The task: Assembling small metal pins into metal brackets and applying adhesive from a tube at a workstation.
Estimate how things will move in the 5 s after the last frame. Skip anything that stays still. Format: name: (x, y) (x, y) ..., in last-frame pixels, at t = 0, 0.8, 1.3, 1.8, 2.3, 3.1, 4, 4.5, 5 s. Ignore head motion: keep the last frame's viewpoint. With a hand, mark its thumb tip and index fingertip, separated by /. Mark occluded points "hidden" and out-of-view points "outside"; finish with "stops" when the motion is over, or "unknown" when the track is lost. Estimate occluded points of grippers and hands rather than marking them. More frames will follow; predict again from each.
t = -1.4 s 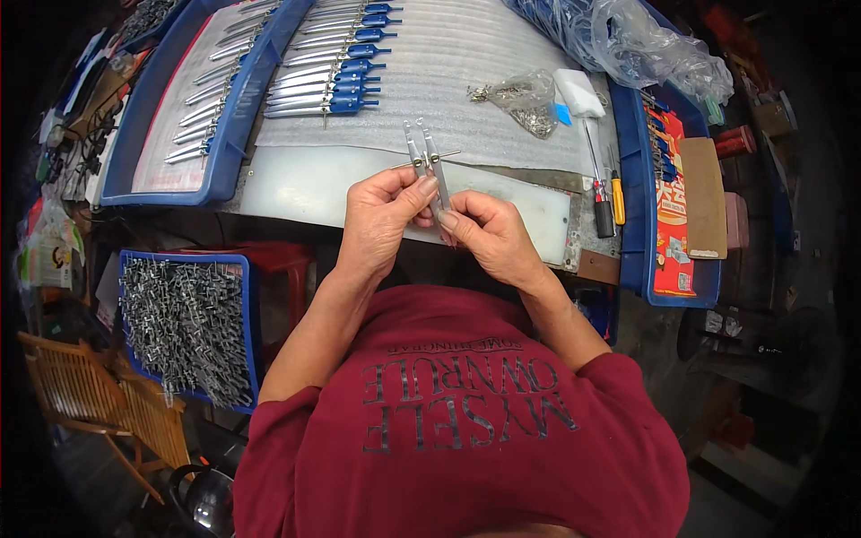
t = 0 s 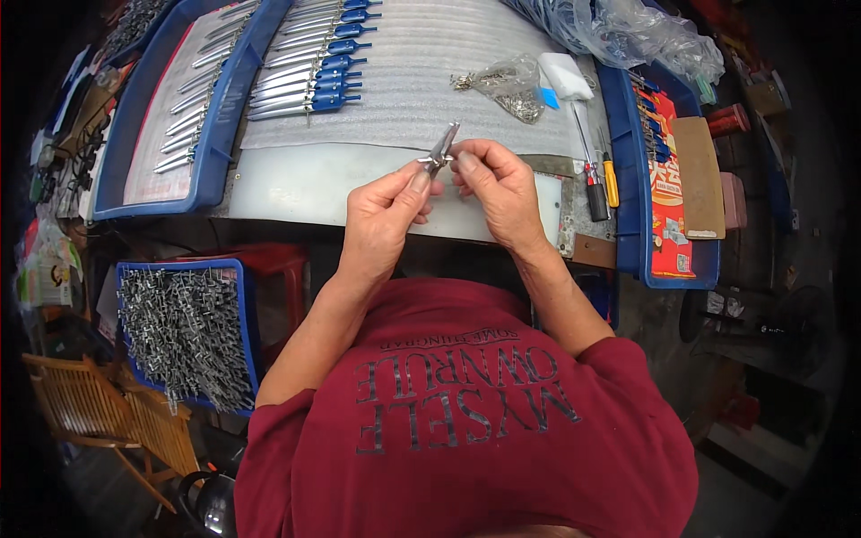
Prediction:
pair of metal bracket arms with threaded cross pin: (436, 159) (440, 168) (434, 190) (437, 194) (435, 197) (435, 203) stops
left hand: (424, 181)/(436, 166) (429, 184)/(434, 173) (426, 176)/(430, 170) (430, 180)/(435, 172) (427, 183)/(432, 175) (427, 189)/(432, 181) stops
right hand: (463, 159)/(451, 152) (453, 170)/(444, 167) (448, 178)/(445, 182) (449, 183)/(448, 185) (447, 185)/(444, 188) (446, 189)/(445, 193) stops

